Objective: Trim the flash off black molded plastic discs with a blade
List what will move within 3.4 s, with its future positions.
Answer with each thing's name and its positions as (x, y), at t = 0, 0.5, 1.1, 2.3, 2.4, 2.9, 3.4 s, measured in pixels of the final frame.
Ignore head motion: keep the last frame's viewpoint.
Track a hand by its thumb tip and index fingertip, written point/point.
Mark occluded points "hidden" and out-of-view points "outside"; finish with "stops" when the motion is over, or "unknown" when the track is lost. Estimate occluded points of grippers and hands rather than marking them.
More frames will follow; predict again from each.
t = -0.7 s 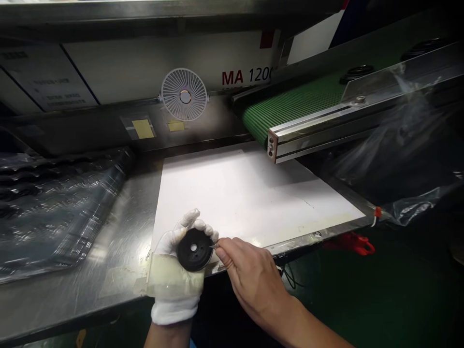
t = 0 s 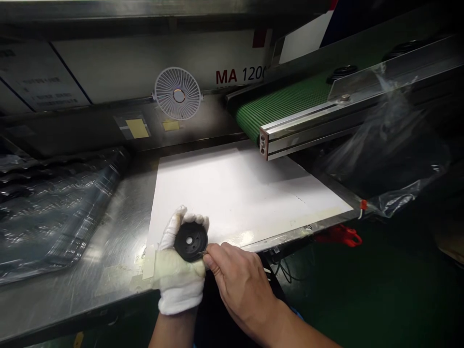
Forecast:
white utility knife: (228, 259) (231, 259) (233, 256) stops
left hand: (181, 219)/(182, 210) (184, 221)/(185, 213) (183, 223)/(189, 212) (186, 222)/(191, 209) (187, 220)/(188, 212) (187, 222)/(192, 211) (186, 224)/(194, 212)
right hand: (209, 256)/(211, 265) (213, 254)/(214, 262) (214, 254)/(215, 262) (218, 249)/(217, 256) stops

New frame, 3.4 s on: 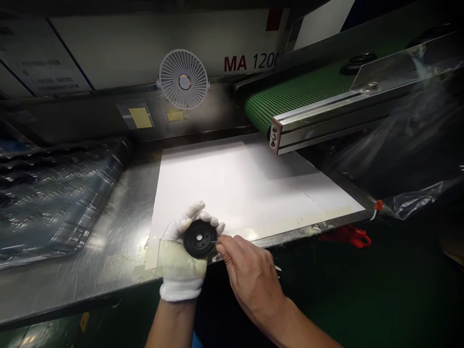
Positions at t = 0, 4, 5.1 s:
black plastic disc: (199, 239) (142, 194) (142, 194)
black plastic disc: (360, 63) hidden (204, 241)
white utility knife: (241, 253) (288, 177) (239, 261)
left hand: (191, 218)/(198, 206) (321, 40)/(299, 43) (197, 224)/(202, 204)
right hand: (221, 246)/(218, 250) (277, 174)/(272, 174) (223, 252)/(229, 268)

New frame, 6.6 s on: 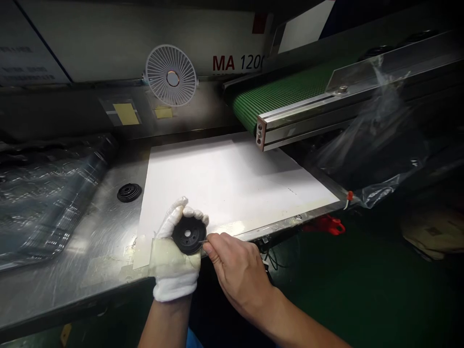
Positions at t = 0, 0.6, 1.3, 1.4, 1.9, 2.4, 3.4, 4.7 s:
left hand: (183, 210)/(183, 202) (182, 213)/(184, 203) (180, 210)/(179, 203) (179, 211)/(177, 203) (183, 211)/(182, 204) (183, 210)/(183, 201) (187, 212)/(192, 200) (187, 212)/(188, 204)

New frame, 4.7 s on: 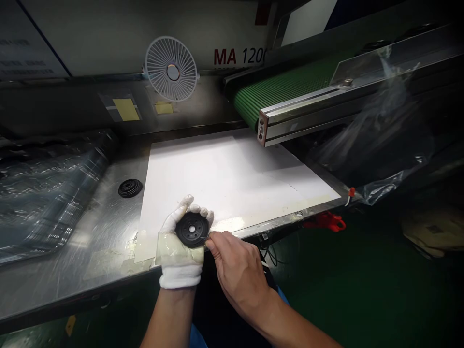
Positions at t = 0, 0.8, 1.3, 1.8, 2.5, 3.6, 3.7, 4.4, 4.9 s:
black plastic disc: (192, 229) (192, 226) (192, 225) (196, 227) (197, 227) (203, 244) (203, 244) (210, 257) (212, 259)
white utility knife: (232, 249) (245, 248) (244, 240) (236, 240) (267, 234) (246, 244) (245, 244) (258, 243) (260, 265)
left hand: (188, 207)/(189, 199) (181, 208)/(183, 197) (180, 206)/(178, 195) (178, 202)/(186, 193) (188, 214)/(193, 193) (213, 237)/(206, 229) (213, 237)/(207, 229) (220, 245)/(220, 236) (219, 247)/(218, 237)
right hand: (211, 241)/(210, 248) (216, 253)/(241, 257) (218, 244)/(229, 242) (223, 241)/(223, 242) (266, 219)/(267, 194) (244, 248)/(234, 246) (244, 248)/(233, 245) (241, 249)/(235, 244) (251, 274)/(243, 268)

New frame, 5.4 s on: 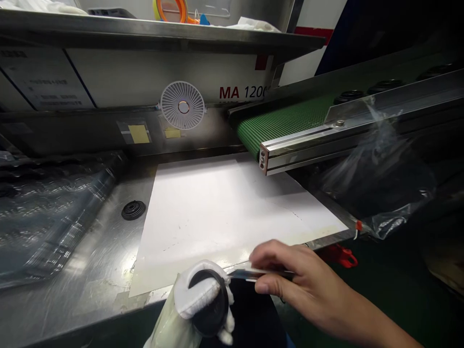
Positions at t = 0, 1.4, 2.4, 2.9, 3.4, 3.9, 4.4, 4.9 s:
black plastic disc: (209, 303) (205, 278) (204, 289) stops
white utility knife: (265, 276) (286, 250) (274, 286) (273, 285) (267, 280) (270, 284) stops
left hand: (215, 277)/(226, 288) (196, 250)/(219, 245) (191, 257)/(206, 260) (189, 255)/(205, 261) (189, 255)/(209, 261) (190, 258)/(203, 260) (193, 257)/(209, 264) (192, 254)/(205, 260)
right hand: (258, 279)/(251, 266) (280, 252)/(279, 215) (227, 277)/(227, 283) stops

